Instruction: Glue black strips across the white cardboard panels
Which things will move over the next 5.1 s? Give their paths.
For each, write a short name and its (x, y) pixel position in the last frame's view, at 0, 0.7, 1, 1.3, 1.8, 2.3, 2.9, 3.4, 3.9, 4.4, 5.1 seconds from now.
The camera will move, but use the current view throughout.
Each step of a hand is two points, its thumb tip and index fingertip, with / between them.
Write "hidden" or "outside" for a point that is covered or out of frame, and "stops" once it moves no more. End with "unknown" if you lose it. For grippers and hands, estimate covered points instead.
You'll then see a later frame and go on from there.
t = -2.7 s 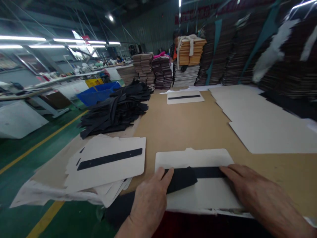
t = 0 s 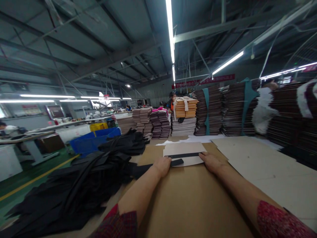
bundle of black strips: (154, 169) outside outside hidden hidden hidden hidden hidden hidden hidden hidden
white cardboard panel: (287, 195) (287, 195) outside outside hidden hidden hidden hidden hidden hidden hidden
left hand: (167, 168)/(170, 164) outside outside unknown
right hand: (207, 160)/(199, 156) outside outside unknown

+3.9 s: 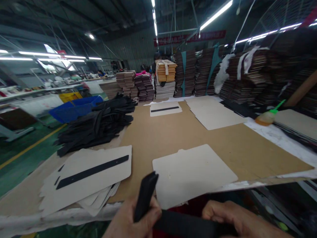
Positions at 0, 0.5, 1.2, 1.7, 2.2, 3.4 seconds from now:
bundle of black strips: (144, 200) (149, 176) (151, 171) (152, 171) (152, 170) (159, 174)
white cardboard panel: (193, 174) (193, 174) (193, 174) (193, 174) (189, 167) (188, 169)
black strip: (191, 225) (188, 175) (185, 169) (185, 168) (185, 168) (190, 170)
left hand: (164, 208)/(156, 221) (163, 183)/(160, 187) (163, 174)/(158, 177) (162, 172)/(157, 176) (162, 172)/(158, 174) (160, 177)/(160, 178)

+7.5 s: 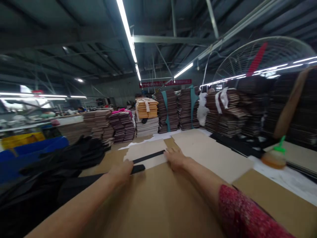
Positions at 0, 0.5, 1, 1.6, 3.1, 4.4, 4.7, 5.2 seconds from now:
bundle of black strips: (99, 180) (199, 190) outside hidden hidden outside outside outside
white cardboard panel: (225, 165) (219, 167) (231, 198) outside outside outside outside outside
left hand: (129, 175)/(134, 168) (206, 201)/(208, 183) outside/(214, 229) unknown
right hand: (174, 163)/(164, 153) (243, 164)/(243, 162) (275, 207)/(268, 194) unknown

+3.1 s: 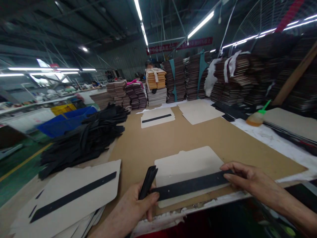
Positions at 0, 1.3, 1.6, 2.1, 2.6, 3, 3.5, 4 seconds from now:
bundle of black strips: (146, 186) (155, 174) (156, 174) (156, 174) (156, 181) (155, 179) (156, 178) (142, 194)
black strip: (191, 186) (187, 169) (187, 169) (188, 169) (190, 172) (190, 170) stops
left hand: (159, 192)/(157, 197) (163, 173)/(162, 174) (164, 173)/(163, 174) (163, 175)/(163, 174) (162, 179)/(163, 182) (161, 177)/(159, 181) (161, 178)/(159, 180) (159, 184)/(166, 177)
right hand: (225, 174)/(223, 171) (214, 160)/(212, 159) (214, 160)/(213, 160) (214, 159)/(212, 158) (215, 162)/(215, 165) (215, 162)/(215, 165) (215, 163)/(216, 165) (213, 159)/(214, 164)

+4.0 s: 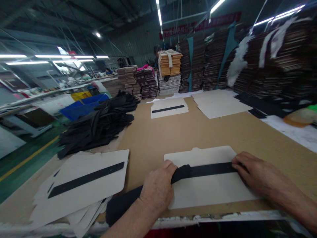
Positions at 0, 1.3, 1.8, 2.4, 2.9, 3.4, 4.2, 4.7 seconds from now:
bundle of black strips: (149, 190) hidden (175, 180) (147, 102) (136, 123) (140, 117) (192, 124) (188, 164)
white cardboard panel: (206, 176) hidden (203, 168) (168, 95) (166, 113) (168, 109) stops
black strip: (206, 170) hidden (203, 172) (168, 95) (166, 112) stops
white cardboard panel: (223, 107) (223, 107) (223, 107) (223, 107) (223, 107) (223, 107) (217, 113) (221, 149)

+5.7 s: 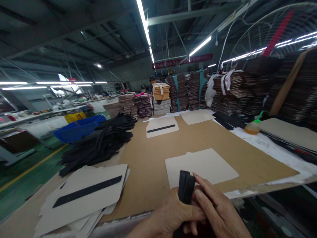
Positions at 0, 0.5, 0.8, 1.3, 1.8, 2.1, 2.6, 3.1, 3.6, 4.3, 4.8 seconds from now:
bundle of black strips: (185, 193) (187, 194) (187, 192) (189, 196) (180, 192) (168, 185) (160, 168) (165, 165) (164, 166) (164, 166) (161, 177)
black strip: hidden hidden hidden (206, 193) (198, 218) (201, 210) (192, 168) (193, 165) stops
left hand: (209, 217)/(206, 214) (211, 214)/(206, 210) (208, 201)/(202, 203) (202, 200)/(202, 203) (200, 210)/(192, 209) (178, 197)/(177, 196) (172, 173)/(169, 174) (174, 167)/(172, 170) stops
right hand: (197, 192)/(189, 175) (200, 189)/(195, 181) (201, 196)/(196, 180) (209, 185)/(203, 189) (195, 235)/(198, 228) outside/(219, 229) (219, 162)/(220, 160) (217, 160)/(217, 155) (217, 159)/(217, 155) (217, 159)/(217, 157) (217, 159)/(217, 158)

